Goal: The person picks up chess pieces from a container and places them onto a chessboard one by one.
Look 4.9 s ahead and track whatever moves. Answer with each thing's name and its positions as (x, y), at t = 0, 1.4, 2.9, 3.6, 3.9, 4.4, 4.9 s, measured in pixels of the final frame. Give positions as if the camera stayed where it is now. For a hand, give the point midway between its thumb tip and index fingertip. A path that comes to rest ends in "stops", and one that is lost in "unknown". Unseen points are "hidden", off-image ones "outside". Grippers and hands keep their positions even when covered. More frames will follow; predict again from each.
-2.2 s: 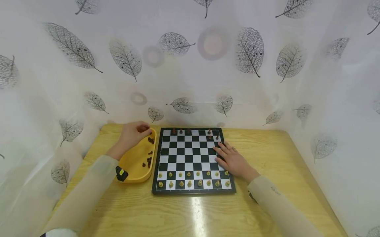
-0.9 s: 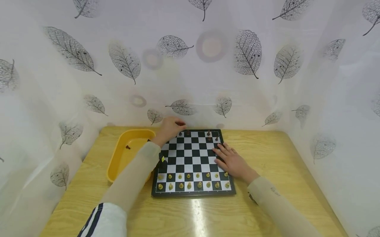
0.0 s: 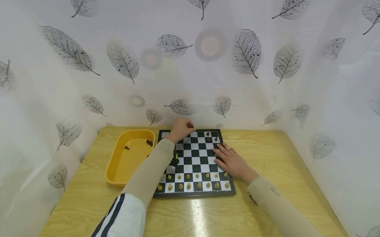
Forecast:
tall dark brown chess piece: (191, 126) (193, 128) (193, 133) stops
left hand: (194, 129) (195, 131) (192, 118) (162, 121) (153, 125) (145, 134) (147, 139)

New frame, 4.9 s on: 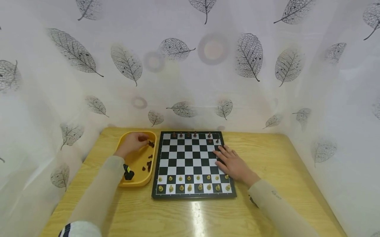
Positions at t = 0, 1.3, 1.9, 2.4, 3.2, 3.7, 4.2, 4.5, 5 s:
dark brown chess rook: (150, 143) (146, 141) (144, 141) (144, 132) (158, 126) (162, 128) (165, 131) stops
left hand: (148, 140) (147, 143) (145, 144) (147, 134) (162, 128) (166, 130) (167, 132) stops

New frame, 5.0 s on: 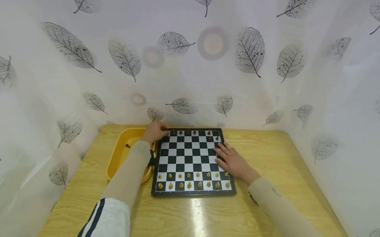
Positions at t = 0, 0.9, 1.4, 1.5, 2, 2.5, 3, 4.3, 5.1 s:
left hand: (167, 131) (166, 131) (166, 131) (166, 132) (165, 122) (154, 122) (148, 131) (149, 141) (148, 139)

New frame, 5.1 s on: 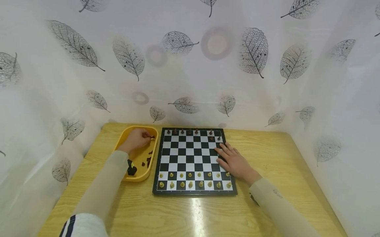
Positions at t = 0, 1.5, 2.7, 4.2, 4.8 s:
slender dark brown chess piece: (151, 137) (153, 134) (175, 121) (202, 125) (204, 129)
left hand: (150, 139) (153, 134) (175, 120) (204, 127) (205, 131)

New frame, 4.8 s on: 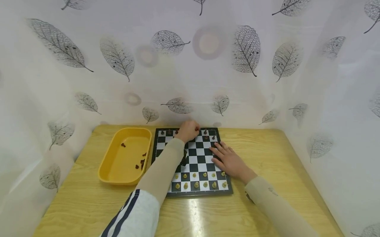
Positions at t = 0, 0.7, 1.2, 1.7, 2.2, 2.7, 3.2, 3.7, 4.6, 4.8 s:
left hand: (199, 130) (200, 130) (200, 129) (193, 115) (173, 117) (154, 125) (143, 140) (142, 149) (143, 157) (143, 158)

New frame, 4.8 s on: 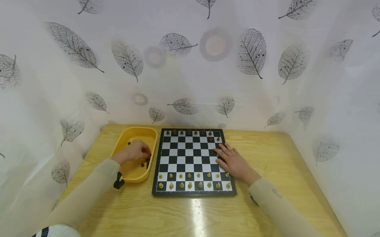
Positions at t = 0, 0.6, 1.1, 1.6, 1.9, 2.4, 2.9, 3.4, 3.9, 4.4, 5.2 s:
dark brown chess pawn: (149, 154) (145, 150) (145, 145) (143, 135) (151, 130) (173, 129) (187, 130) (197, 135) (203, 136) stops
left hand: (149, 157) (146, 151) (146, 146) (144, 137) (152, 131) (172, 131) (188, 132) (199, 137) (204, 138) stops

